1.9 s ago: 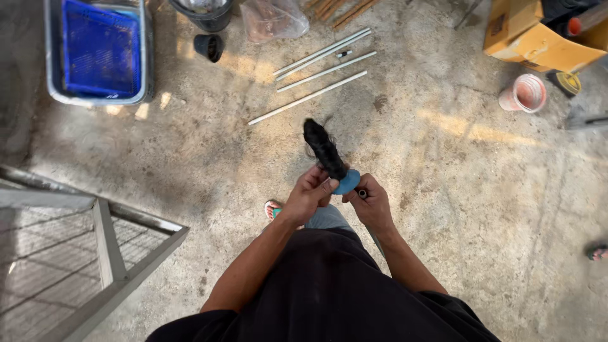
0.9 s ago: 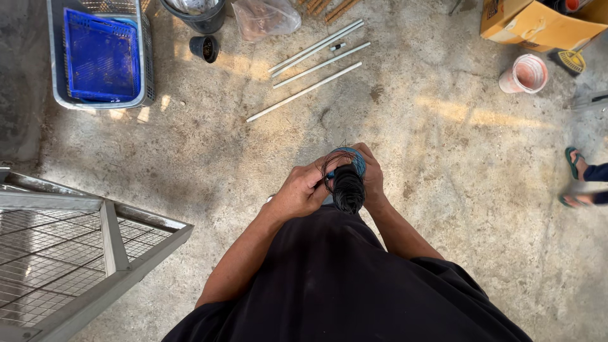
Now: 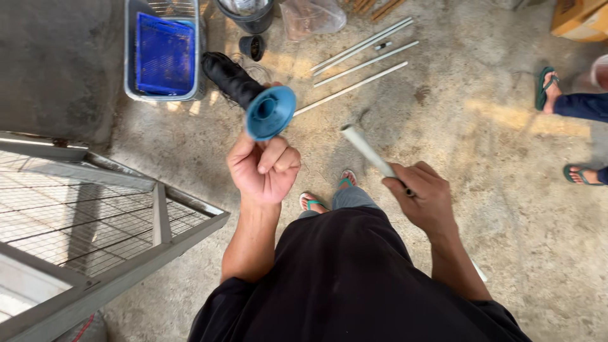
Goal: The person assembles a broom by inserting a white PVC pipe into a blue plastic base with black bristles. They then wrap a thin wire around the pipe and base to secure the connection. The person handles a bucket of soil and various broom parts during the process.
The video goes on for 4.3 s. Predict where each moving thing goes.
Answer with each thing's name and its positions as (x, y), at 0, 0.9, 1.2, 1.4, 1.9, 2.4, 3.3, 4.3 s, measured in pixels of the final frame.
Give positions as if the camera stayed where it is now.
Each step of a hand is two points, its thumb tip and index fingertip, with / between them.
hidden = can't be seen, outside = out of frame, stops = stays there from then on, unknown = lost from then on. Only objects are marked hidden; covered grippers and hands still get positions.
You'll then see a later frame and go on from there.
black thread spool with blue base: (247, 93) (288, 104) (329, 117) (339, 118) (374, 99) (591, 205) outside outside
long white PVC pipe: (382, 166) (393, 163) (390, 166) (389, 163) (423, 178) (586, 256) outside hidden
short grey-brown tube: (409, 192) (413, 184) (412, 189) (411, 188) (438, 201) (586, 261) outside outside
left hand: (249, 123)/(268, 98) (283, 147)/(302, 142) (354, 150)/(359, 126) (361, 153)/(367, 131) (388, 139)/(389, 125) (582, 235)/(592, 219) outside outside
right hand: (381, 180)/(387, 165) (389, 177)/(392, 165) (389, 177)/(393, 161) (389, 178)/(394, 159) (417, 189)/(422, 172) (578, 243)/(585, 235) outside outside

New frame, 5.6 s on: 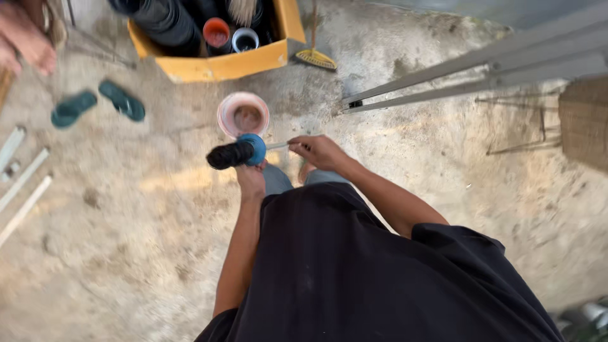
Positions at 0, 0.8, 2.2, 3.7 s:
black thread spool with blue base: (236, 153) (220, 104) (243, 115) (249, 114)
long white PVC pipe: (277, 146) hidden (246, 182) (243, 183)
short grey-brown tube: (306, 146) (259, 115) (245, 94) (244, 99)
left hand: (235, 153)/(248, 155) (210, 115)/(228, 114) (237, 126)/(246, 133) (250, 121)/(245, 122)
right hand: (293, 153)/(291, 146) (255, 128)/(248, 120) (245, 101)/(236, 102) (251, 102)/(240, 104)

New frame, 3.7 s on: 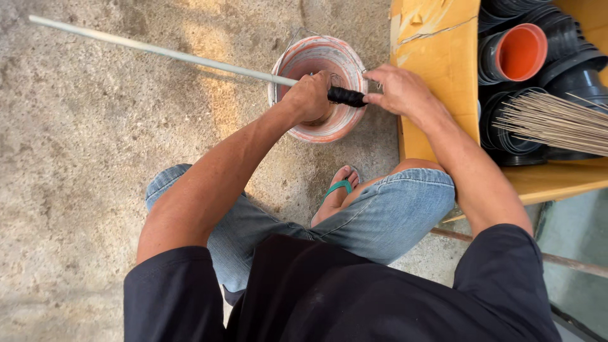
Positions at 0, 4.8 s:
left hand: (324, 96)/(322, 86) outside

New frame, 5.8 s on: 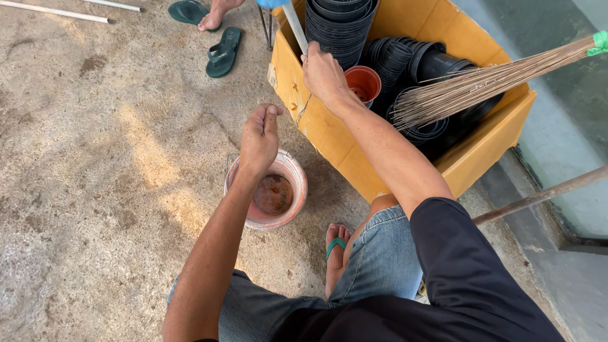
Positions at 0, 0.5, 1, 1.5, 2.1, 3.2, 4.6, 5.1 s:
black thread spool with blue base: (271, 3) (267, 23) (271, 31) (250, 56) (250, 56) hidden hidden hidden
long white PVC pipe: (298, 33) (297, 57) (294, 65) (248, 121) stops
short grey-brown tube: hidden hidden hidden (261, 171) (216, 194) (234, 188) (216, 221) (184, 218)
left hand: (272, 109)/(280, 113) (264, 128)/(270, 132) (259, 148)/(267, 152) (236, 180)/(238, 167) (213, 208)/(233, 206) (230, 203)/(242, 191) (214, 239)/(225, 228) (183, 237)/(205, 224)
right hand: (305, 60)/(312, 57) (302, 73)/(313, 72) (304, 85)/(315, 74) (257, 159)/(240, 147) (230, 154)/(232, 156) (225, 221)/(218, 218) (214, 199)/(191, 194) (228, 174)/(228, 171)

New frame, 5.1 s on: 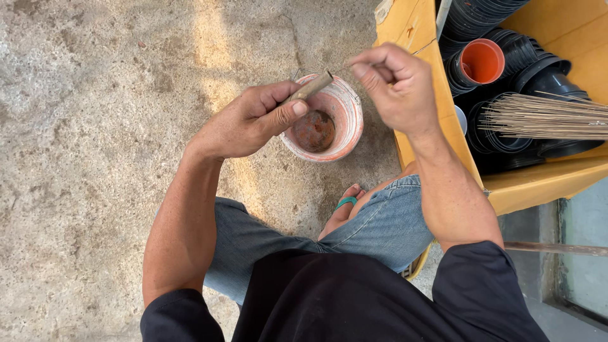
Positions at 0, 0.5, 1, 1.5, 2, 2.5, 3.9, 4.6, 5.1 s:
short grey-brown tube: (306, 91) (319, 93) (323, 98) (309, 71) (307, 64) (316, 74) (331, 81) (285, 47) (280, 50)
left hand: (303, 108)/(315, 110) (315, 108)/(323, 115) (318, 114)/(319, 128) (301, 85)/(320, 91) (303, 77)/(321, 79) (307, 80)/(327, 85) (322, 94)/(333, 85) (274, 64)/(277, 51) (276, 65)/(269, 65)
right hand: (356, 73)/(356, 69) (351, 88)/(346, 38) (334, 111)/(326, 97) (347, 85)/(345, 78) (319, 119)/(326, 101) (322, 108)/(321, 101) (327, 102)/(331, 94) (338, 94)/(338, 80) (318, 124)/(308, 112)

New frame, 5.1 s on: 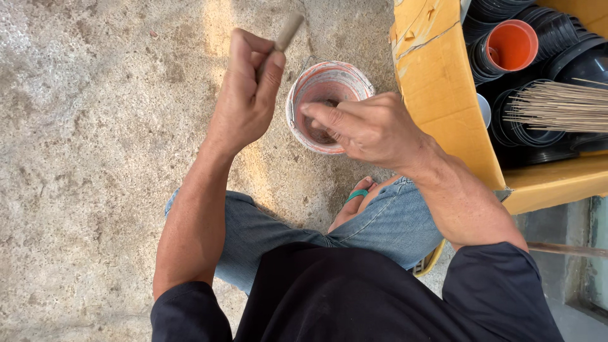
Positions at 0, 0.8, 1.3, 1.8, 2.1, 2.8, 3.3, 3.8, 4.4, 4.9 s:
short grey-brown tube: (282, 40) (317, 77) (324, 101) (324, 92) (325, 87) (325, 116) (328, 114) (317, 81) (301, 98) (326, 118)
left hand: (278, 57)/(271, 57) (311, 96)/(303, 91) (316, 111)/(311, 99) (317, 109)/(320, 103) (314, 99)/(306, 92) (308, 116)/(304, 108) (306, 115)/(305, 108) (301, 100)/(297, 96) (300, 104)/(299, 96) (307, 113)/(304, 109)
right hand: (323, 120)/(311, 108) (325, 120)/(321, 114) (326, 105)/(317, 99) (336, 97)/(334, 89) (326, 97)/(320, 94) (320, 94)/(316, 89) (331, 96)/(324, 87) (328, 106)/(322, 96) (321, 112)/(315, 103) (326, 94)/(320, 84)

